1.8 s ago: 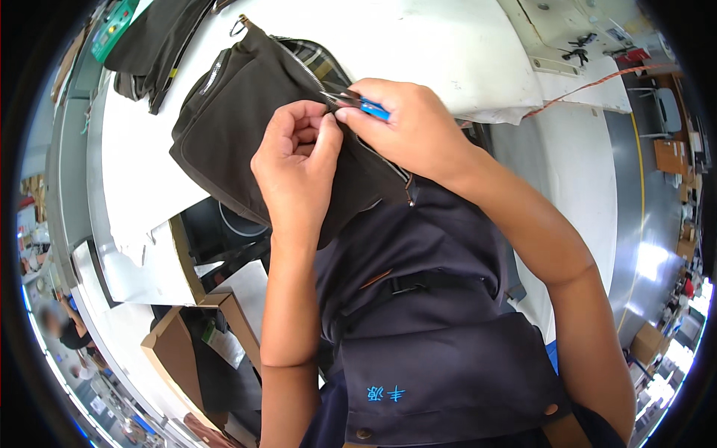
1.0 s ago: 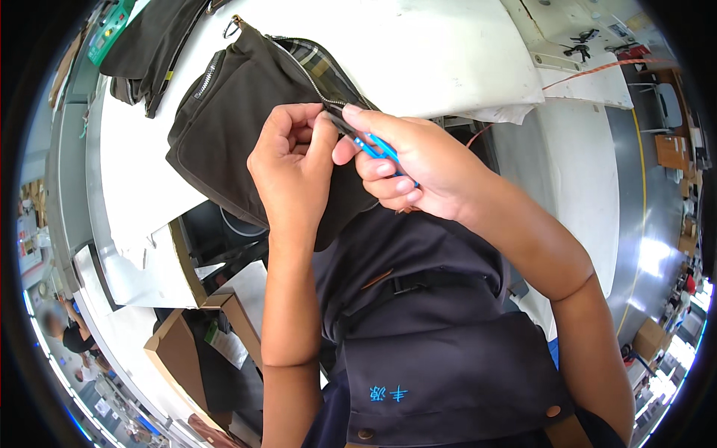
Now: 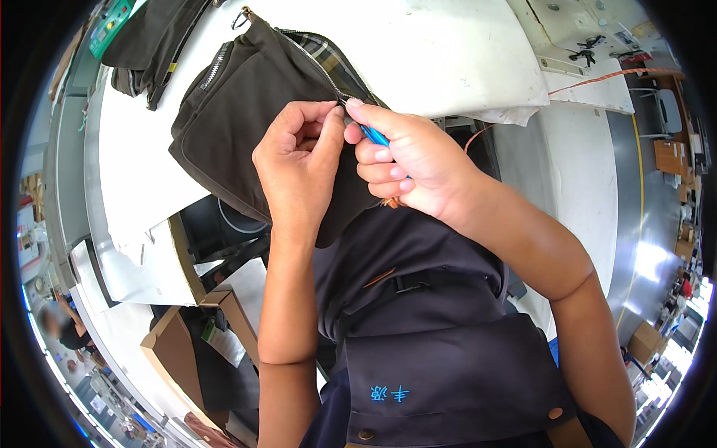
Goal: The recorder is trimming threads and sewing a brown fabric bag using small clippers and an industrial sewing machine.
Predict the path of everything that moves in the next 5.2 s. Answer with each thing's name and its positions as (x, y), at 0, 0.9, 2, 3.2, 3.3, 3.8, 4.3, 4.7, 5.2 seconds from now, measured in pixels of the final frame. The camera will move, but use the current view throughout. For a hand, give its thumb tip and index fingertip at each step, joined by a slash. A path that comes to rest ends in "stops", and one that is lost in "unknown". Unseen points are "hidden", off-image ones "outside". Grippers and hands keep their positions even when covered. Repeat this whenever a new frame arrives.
blue-handled thread snips: (371, 131) (373, 89) (392, 105) (394, 96) (393, 96) (393, 100) (389, 95) (389, 106) (384, 109)
left hand: (337, 110)/(334, 109) (334, 103)/(331, 108) (341, 117)/(332, 94) (346, 141)/(338, 118) (344, 132)/(335, 109) (338, 104)/(337, 102) (336, 105)/(335, 99) (338, 115)/(333, 107) (337, 115)/(338, 112)
right hand: (354, 100)/(358, 136) (355, 100)/(374, 102) (364, 123)/(363, 113) (368, 112)/(357, 114) (363, 113)/(357, 113) (358, 115)/(350, 104) (360, 115)/(351, 106) (360, 121)/(352, 112) (362, 113)/(355, 107)

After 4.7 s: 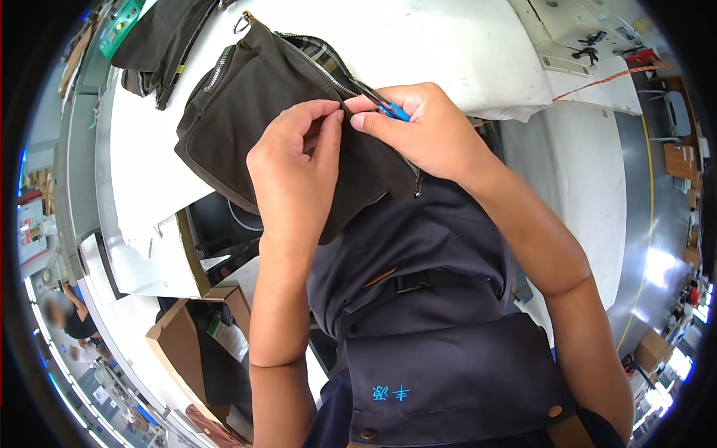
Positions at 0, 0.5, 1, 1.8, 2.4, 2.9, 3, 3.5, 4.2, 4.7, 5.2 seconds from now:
blue-handled thread snips: (385, 106) (380, 109) (395, 91) (410, 78) (363, 111) (387, 78) (388, 99) (350, 119) (376, 90) (350, 122) (391, 87)
left hand: (335, 116)/(330, 108) (334, 116)/(335, 113) (311, 132)/(308, 116) (363, 117)/(326, 98) (337, 125)/(307, 93) (338, 131)/(305, 95) (336, 131)/(296, 95) (338, 131)/(298, 93) (333, 124)/(303, 93) (336, 125)/(304, 93) (348, 126)/(327, 98)
right hand: (356, 122)/(350, 113) (358, 114)/(352, 108) (361, 106)/(360, 118) (369, 86)/(373, 98) (343, 117)/(344, 103) (349, 97)/(361, 103) (347, 108)/(355, 106) (342, 125)/(344, 110) (351, 100)/(357, 91) (348, 117)/(351, 101) (363, 118)/(372, 109)

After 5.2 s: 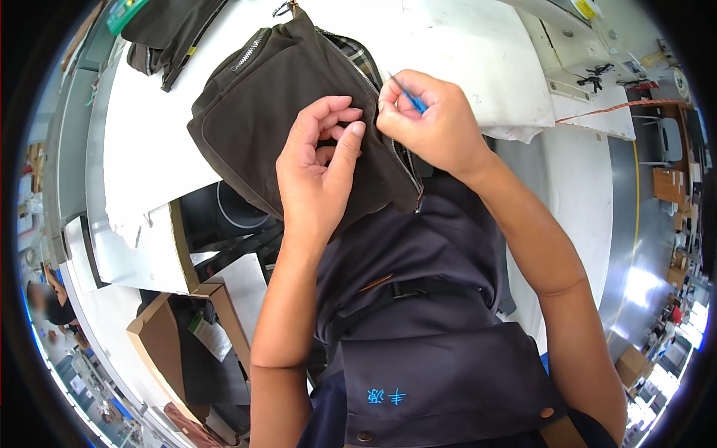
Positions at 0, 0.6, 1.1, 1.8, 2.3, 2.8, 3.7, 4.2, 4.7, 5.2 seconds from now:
blue-handled thread snips: (411, 96) (421, 92) (404, 108) (396, 106) (399, 107) (397, 109) (402, 107) stops
left hand: (365, 129)/(347, 98) (371, 131)/(354, 99) (359, 125)/(349, 102) (366, 115)/(365, 111) (357, 127)/(355, 113) (371, 116)/(363, 123) (366, 119)/(360, 120) (361, 170)/(359, 170) (361, 118)/(358, 114) (385, 154)/(351, 140)
right hand: (380, 123)/(390, 115) (389, 100)/(388, 101) (373, 127)/(373, 109) (378, 124)/(370, 119) (385, 125)/(381, 129) (382, 124)/(371, 120) (383, 121)/(373, 119) (381, 121)/(376, 121) (379, 121)/(372, 121) (382, 122)/(389, 134)

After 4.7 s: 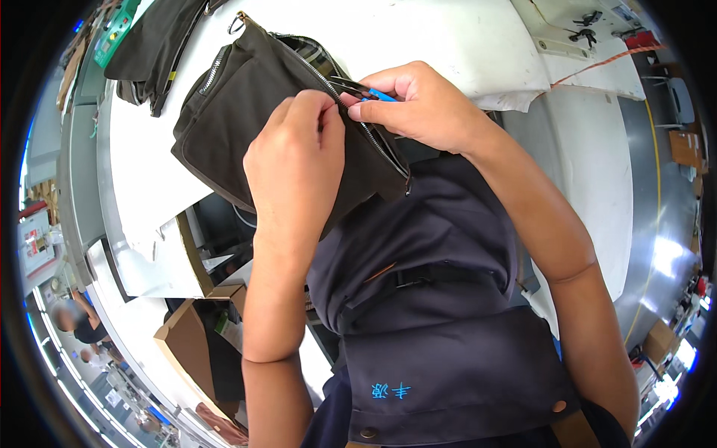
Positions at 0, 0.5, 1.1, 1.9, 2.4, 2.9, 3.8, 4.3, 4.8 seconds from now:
blue-handled thread snips: (369, 93) (368, 90) (365, 109) (362, 160) (384, 122) (384, 93) (381, 57) (375, 95) (341, 77)
left hand: (328, 112)/(324, 109) (358, 144)/(324, 136) (334, 131)/(320, 118) (317, 122)/(320, 112) (314, 115)/(317, 116) (317, 119)/(321, 120) (315, 122)/(324, 121) (321, 119)/(316, 116) (333, 114)/(318, 104)
right hand: (349, 111)/(346, 111) (351, 111)/(363, 122) (344, 118)/(346, 113) (357, 164)/(339, 136) (350, 130)/(348, 107) (347, 97)/(352, 87) (346, 67)/(356, 65) (341, 95)/(339, 84) (333, 101)/(344, 105)

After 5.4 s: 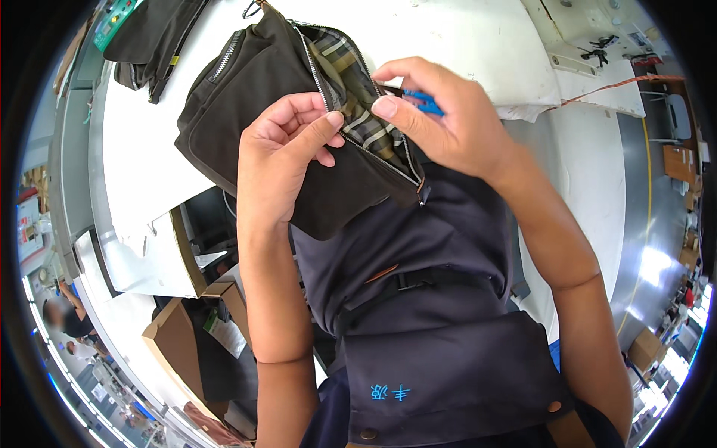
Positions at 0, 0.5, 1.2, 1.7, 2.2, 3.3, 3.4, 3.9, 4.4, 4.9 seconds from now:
blue-handled thread snips: (414, 100) (384, 108) (390, 103) (370, 103) (412, 115) (386, 131) (393, 113) (423, 117) (397, 125) (391, 128)
left hand: (334, 114)/(331, 102) (333, 114)/(331, 104) (333, 114)/(332, 103) (332, 115)/(331, 104) (309, 87)/(308, 74) (329, 105)/(340, 115) (331, 103)/(343, 112) (322, 102)/(336, 118) stops
right hand: (378, 107)/(387, 81) (359, 122)/(374, 99) (362, 113)/(377, 97) (346, 115)/(360, 94) (370, 123)/(379, 100) (364, 134)/(368, 117) (363, 118)/(368, 106) (379, 118)/(380, 93) (375, 135)/(376, 109) (377, 138)/(378, 114)

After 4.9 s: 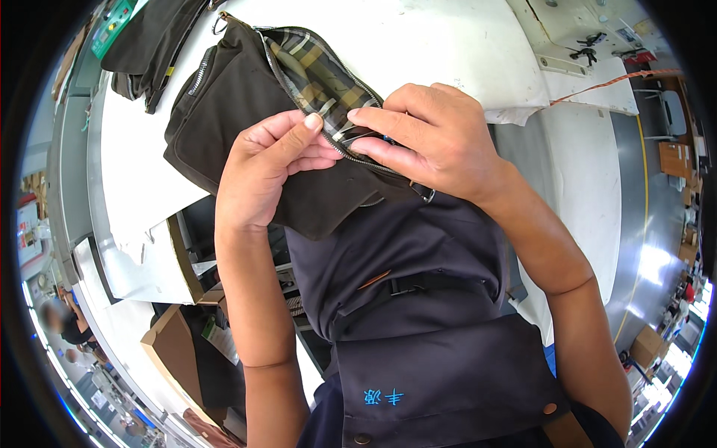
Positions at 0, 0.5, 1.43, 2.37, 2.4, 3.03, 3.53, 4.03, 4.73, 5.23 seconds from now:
blue-handled thread snips: (379, 137) (382, 139) (365, 132) (382, 139) (381, 139) (362, 139) (386, 133) (389, 135) (393, 133) (392, 139)

